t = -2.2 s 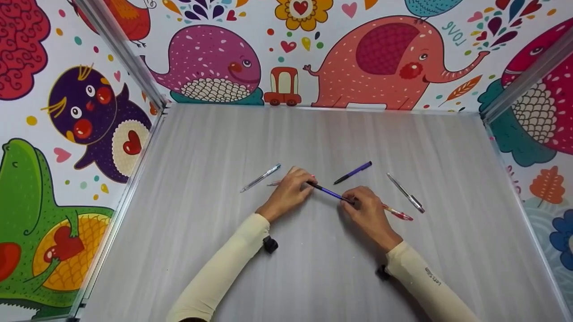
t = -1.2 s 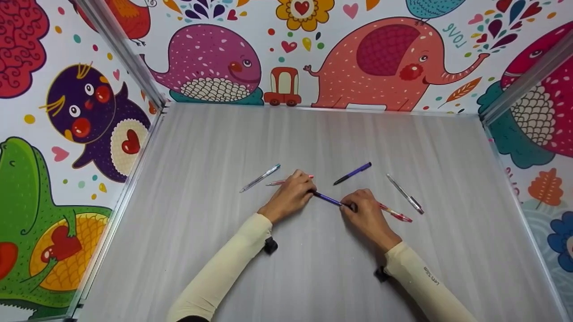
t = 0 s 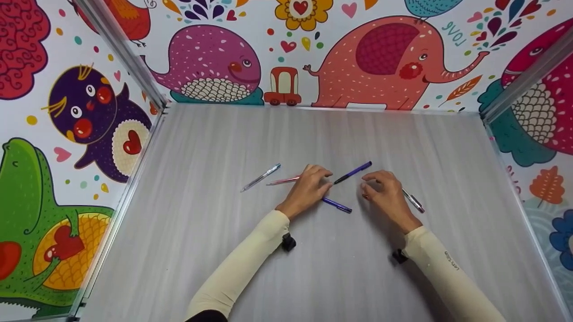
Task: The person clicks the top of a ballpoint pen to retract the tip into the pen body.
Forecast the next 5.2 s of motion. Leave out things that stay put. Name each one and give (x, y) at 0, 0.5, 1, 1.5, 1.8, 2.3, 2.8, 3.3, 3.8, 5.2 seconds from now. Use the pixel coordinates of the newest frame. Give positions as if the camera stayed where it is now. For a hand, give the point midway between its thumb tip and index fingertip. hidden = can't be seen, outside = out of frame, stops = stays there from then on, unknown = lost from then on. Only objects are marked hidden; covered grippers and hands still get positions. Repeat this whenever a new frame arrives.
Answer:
purple pen with black grip: (353, 173) (353, 173) (353, 172) (353, 173) (353, 173) (356, 172) (359, 172) (359, 177) (355, 181) (346, 200)
left hand: (332, 184) (340, 182) (345, 182) (345, 182) (344, 180) (345, 180) (349, 181) (346, 184) (341, 188) (340, 214)
right hand: (362, 187) (364, 179) (368, 171) (371, 170) (371, 170) (371, 171) (372, 172) (373, 180) (369, 185) (356, 190)

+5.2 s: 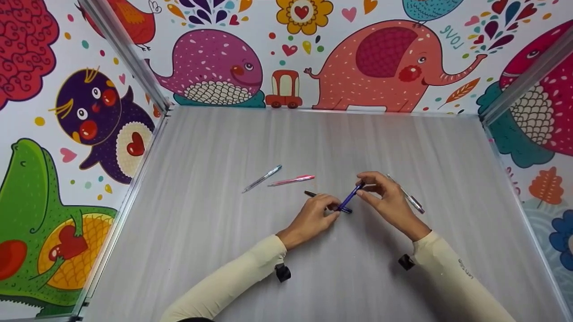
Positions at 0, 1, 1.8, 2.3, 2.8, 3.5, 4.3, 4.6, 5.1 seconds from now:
purple pen with black grip: (346, 200) (344, 204) (341, 201) (340, 202) (340, 203) (340, 198) (334, 192) stops
left hand: (341, 215) (343, 217) (341, 216) (340, 217) (340, 217) (341, 212) (335, 205) stops
right hand: (357, 190) (349, 188) (340, 191) (339, 192) (340, 192) (340, 186) (333, 180) stops

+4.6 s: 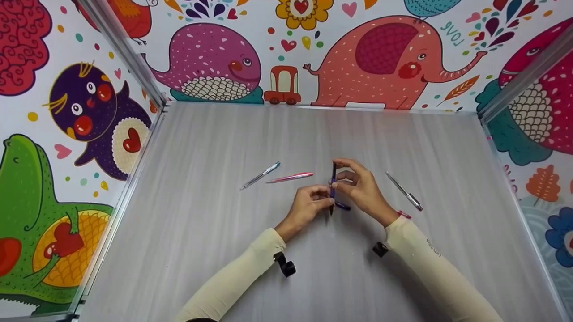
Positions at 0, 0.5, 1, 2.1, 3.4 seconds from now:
purple pen with black grip: (332, 189) (331, 188) (327, 188) (311, 197) (307, 204)
left hand: (334, 202) (330, 202) (323, 202) (298, 202) (292, 205)
right hand: (332, 177) (333, 178) (337, 176) (329, 203) (323, 213)

